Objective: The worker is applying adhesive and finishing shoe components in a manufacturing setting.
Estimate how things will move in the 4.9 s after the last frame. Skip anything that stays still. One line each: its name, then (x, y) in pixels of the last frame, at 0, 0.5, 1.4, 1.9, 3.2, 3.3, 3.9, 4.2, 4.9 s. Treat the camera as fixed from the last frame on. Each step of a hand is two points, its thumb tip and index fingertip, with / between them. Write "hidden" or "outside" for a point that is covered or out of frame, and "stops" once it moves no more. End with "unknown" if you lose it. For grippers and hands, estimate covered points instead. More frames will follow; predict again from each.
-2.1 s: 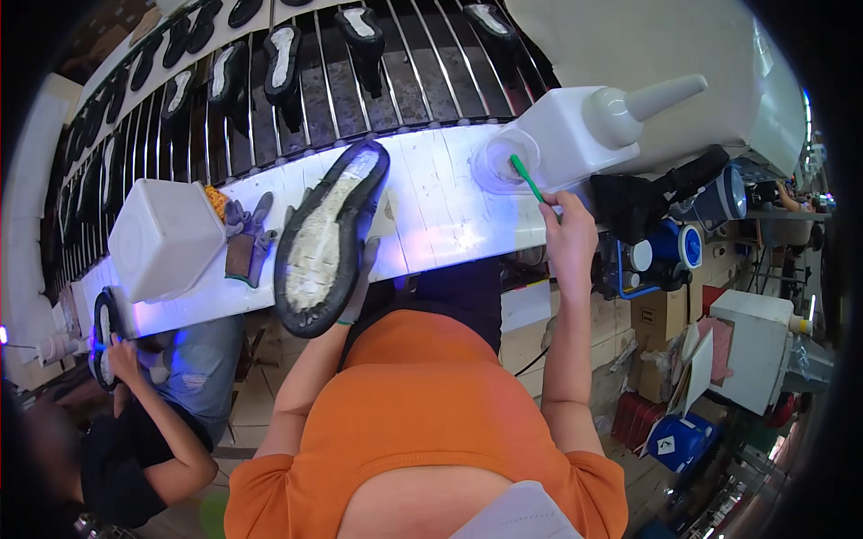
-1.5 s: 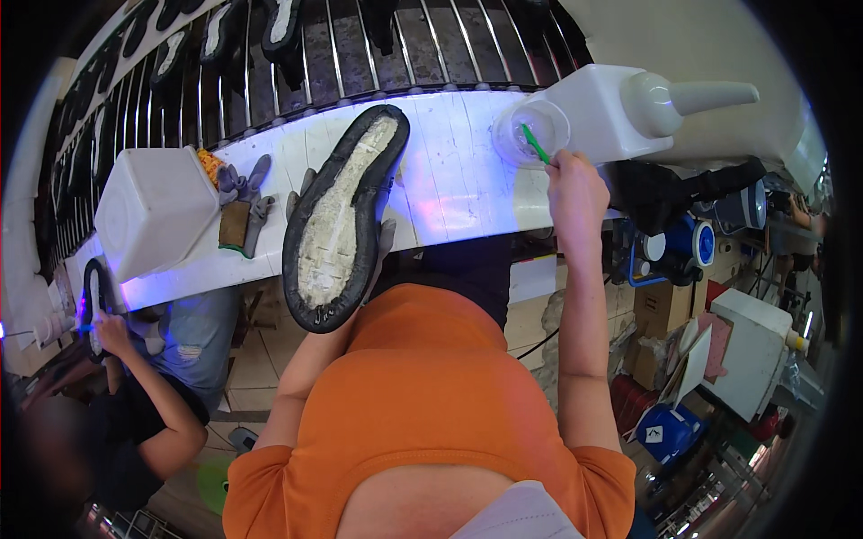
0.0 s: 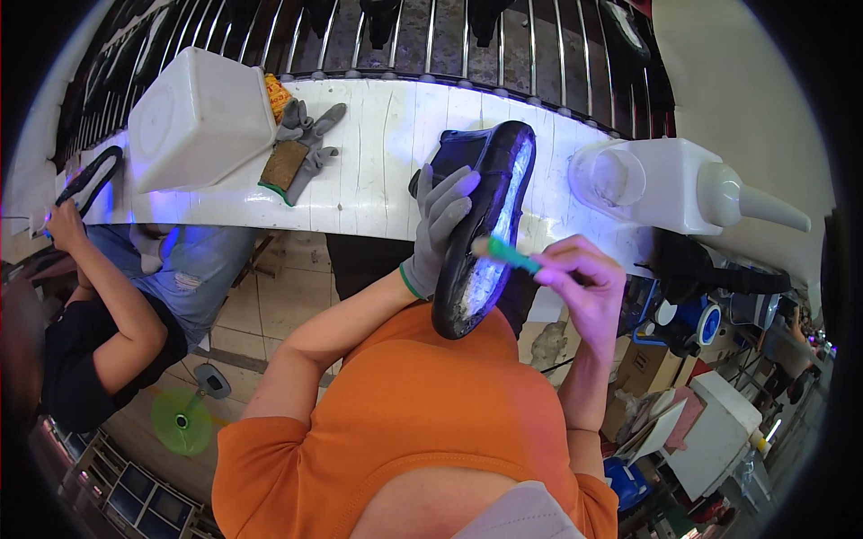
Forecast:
black ankle boot: (483, 222) (483, 226) (485, 228) (484, 218) (512, 189) (514, 182) (516, 175) (513, 183) (514, 206)
green toothbrush: (515, 257) (543, 153) (530, 231) (542, 213) (553, 185) (557, 156) (567, 137) (596, 125) (597, 218)
left hand: (494, 229)/(464, 200) (492, 225)/(471, 205) (500, 235)/(474, 214) (509, 228)/(469, 185) (491, 254)/(508, 209) (484, 238)/(514, 204) (485, 222)/(524, 188) (484, 225)/(531, 185) (500, 271)/(538, 191)
right hand: (537, 273)/(537, 262) (557, 180)/(561, 183) (547, 251)/(549, 243) (559, 243)/(561, 243) (586, 203)/(595, 184) (600, 185)/(610, 167) (619, 171)/(626, 155) (639, 155)/(648, 145) (599, 259)/(615, 233)

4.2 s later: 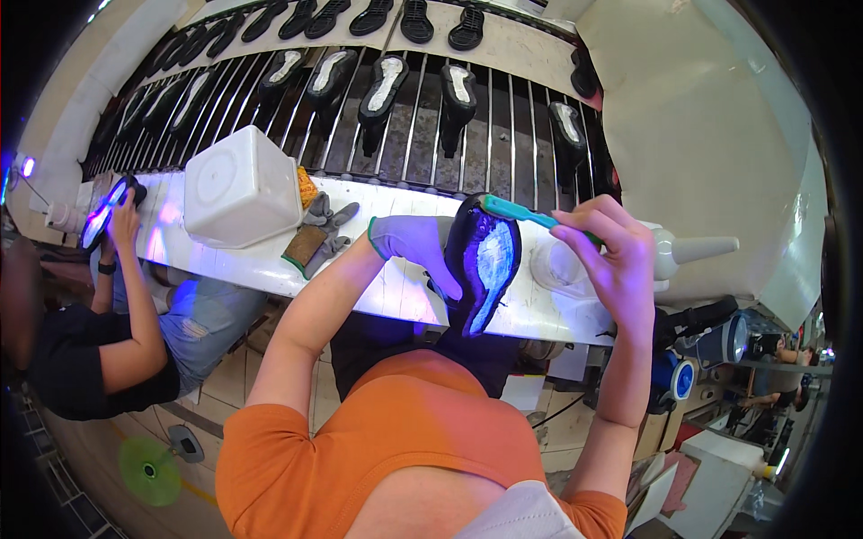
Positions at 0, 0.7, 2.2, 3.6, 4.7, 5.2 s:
black ankle boot: (481, 267) (482, 282) (403, 255) (488, 289) (476, 284) (470, 286)
green toothbrush: (529, 216) (540, 285) (559, 285) (529, 200) (525, 322) (525, 308)
left hand: (460, 298)/(495, 268) (472, 329)/(500, 271) (375, 225)/(410, 228) (494, 280)/(490, 229) (480, 251)/(483, 239) (473, 234)/(482, 236)
right hand: (557, 230)/(564, 222) (547, 314)/(556, 293) (564, 301)/(562, 300) (554, 224)/(559, 224) (545, 327)/(552, 317) (546, 313)/(551, 302)

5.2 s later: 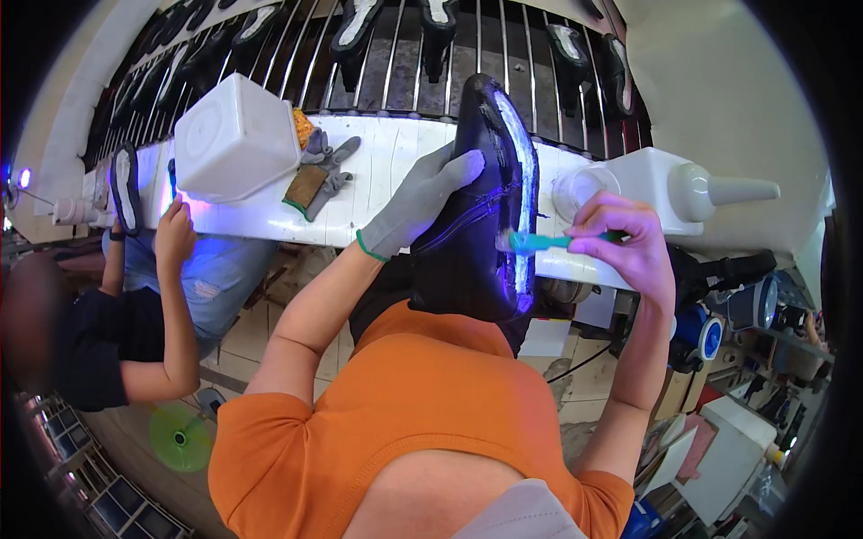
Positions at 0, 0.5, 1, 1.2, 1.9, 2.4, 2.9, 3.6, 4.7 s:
black ankle boot: (481, 216) (482, 237) (484, 270) (481, 274) (471, 267) (386, 197) (383, 158) (495, 193) (482, 49)
black ankle boot: (616, 75) (616, 75) (616, 75) (616, 75) (616, 75) (616, 75) (616, 75) (616, 75) (608, 57)
green toothbrush: (546, 243) (535, 270) (536, 251) (539, 246) (591, 259) (593, 214) (551, 215) (569, 183) (569, 183)
left hand: (481, 155)/(494, 160) (485, 169)/(507, 190) (516, 212)/(544, 246) (538, 278)/(548, 273) (515, 274)/(516, 288) (391, 175)/(438, 192) (338, 130)/(403, 130) (442, 177)/(455, 160) (441, 234)/(449, 221)
right hand: (570, 248)/(576, 235) (565, 271)/(570, 257) (567, 251)/(568, 234) (569, 246)/(570, 228) (612, 249)/(607, 236) (573, 237)/(580, 224) (496, 245)/(516, 228) (498, 239)/(503, 214) (594, 82)/(626, 96)

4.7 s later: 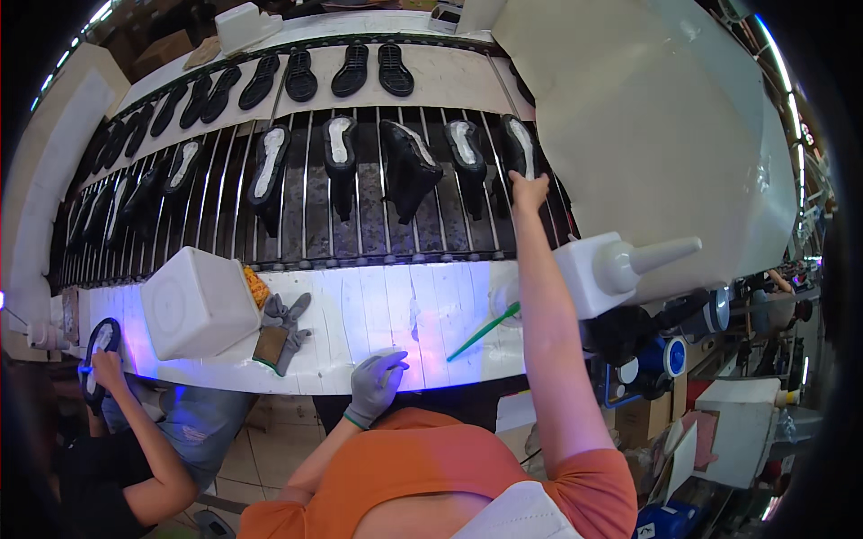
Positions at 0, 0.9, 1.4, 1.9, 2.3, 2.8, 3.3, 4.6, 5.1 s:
black ankle boot: (519, 148) (509, 172) (373, 354) (388, 365) (400, 376) (419, 376) (423, 376) (424, 382) (423, 385)
green toothbrush: (484, 330) (484, 330) (484, 326) (533, 308) (526, 308) (537, 316) (453, 392) (464, 372) (468, 340)
left hand: (399, 368)/(403, 356) (423, 321)/(403, 279) (406, 357)/(391, 329) (414, 368)/(400, 333) (428, 375)/(419, 339) (447, 375)/(414, 337) (444, 367)/(404, 348) (445, 365)/(420, 353) (445, 365)/(418, 352)
right hand: (510, 175)/(542, 177) (535, 180)/(546, 146) (486, 331)/(486, 321) (544, 330)/(548, 320) (542, 326)/(546, 322) (538, 321)/(537, 316) (464, 400)/(465, 388) (474, 387)/(476, 381) (483, 357)/(486, 356)

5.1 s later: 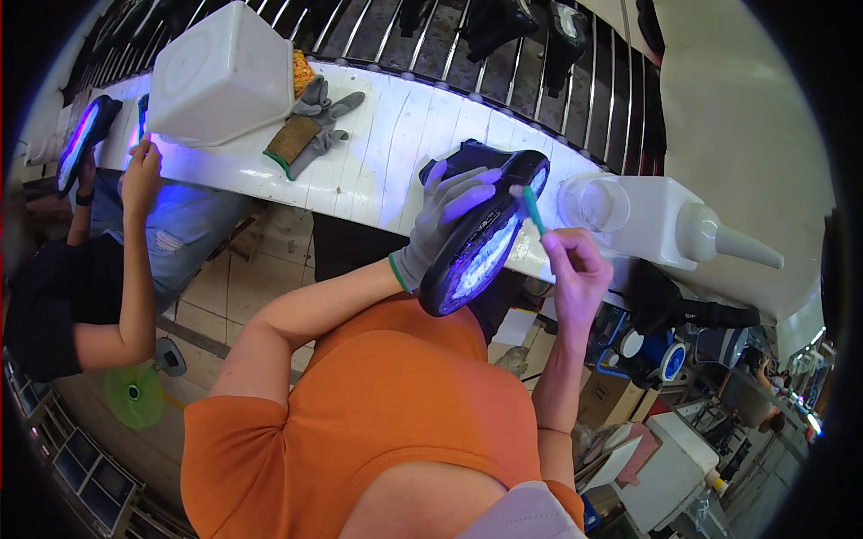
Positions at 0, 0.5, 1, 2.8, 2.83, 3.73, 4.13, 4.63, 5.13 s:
black ankle boot: (485, 229) (488, 231) (511, 210) (432, 173) (431, 172) (506, 195) (514, 211) (514, 231) (510, 235)
green toothbrush: (534, 213) (493, 280) (548, 214) (588, 214) (588, 213) (556, 267) (577, 200) (589, 127) (587, 178)
left hand: (500, 227)/(487, 191) (514, 249)/(517, 177) (485, 262)/(527, 201) (409, 120)/(454, 141) (407, 120)/(454, 141) (502, 139)/(512, 163) (525, 168)/(528, 172) (529, 214)/(529, 177) (531, 207)/(530, 192)
right hand: (545, 239)/(549, 240) (514, 293)/(521, 279) (573, 229)/(589, 212) (596, 240)/(599, 240) (596, 240)/(599, 239) (572, 283)/(578, 268) (589, 220)/(595, 214) (606, 159)/(609, 157) (608, 199)/(614, 191)

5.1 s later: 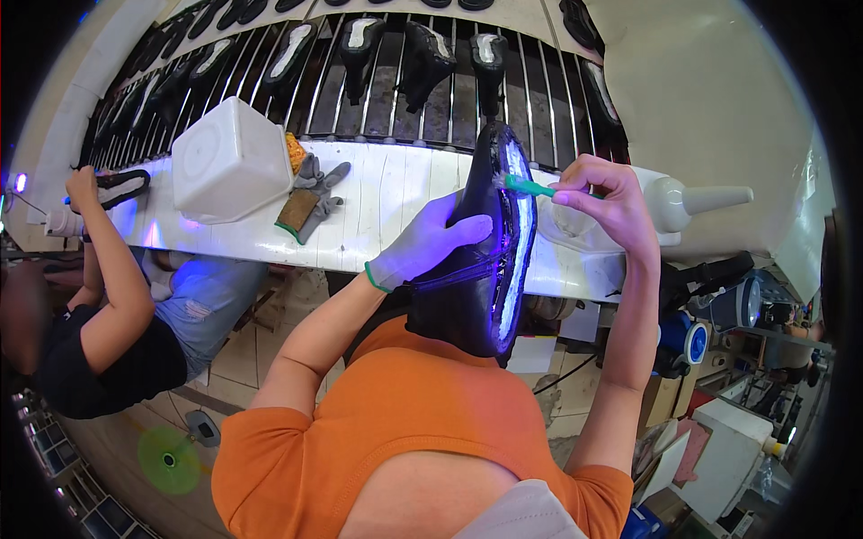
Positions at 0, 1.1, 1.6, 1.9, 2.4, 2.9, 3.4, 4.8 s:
black ankle boot: (483, 253) (473, 234) (470, 236) (468, 246) (463, 284) (448, 298) (451, 290) (417, 205)
green toothbrush: (535, 189) (526, 267) (521, 250) (524, 288) (520, 288) (514, 270) (505, 239) (610, 297)
left hand: (490, 225)/(494, 215) (475, 192)/(482, 200) (468, 186)/(483, 194) (469, 184)/(486, 204) (487, 218)/(506, 238) (519, 311)/(514, 311) (512, 301)/(512, 308) (407, 261)/(387, 173)
right hand: (558, 200)/(561, 192) (550, 264)/(550, 251) (545, 255)/(545, 241) (541, 288)/(543, 276) (537, 289)/(536, 271) (530, 269)/(524, 253) (526, 239)/(522, 223) (602, 307)/(594, 303)

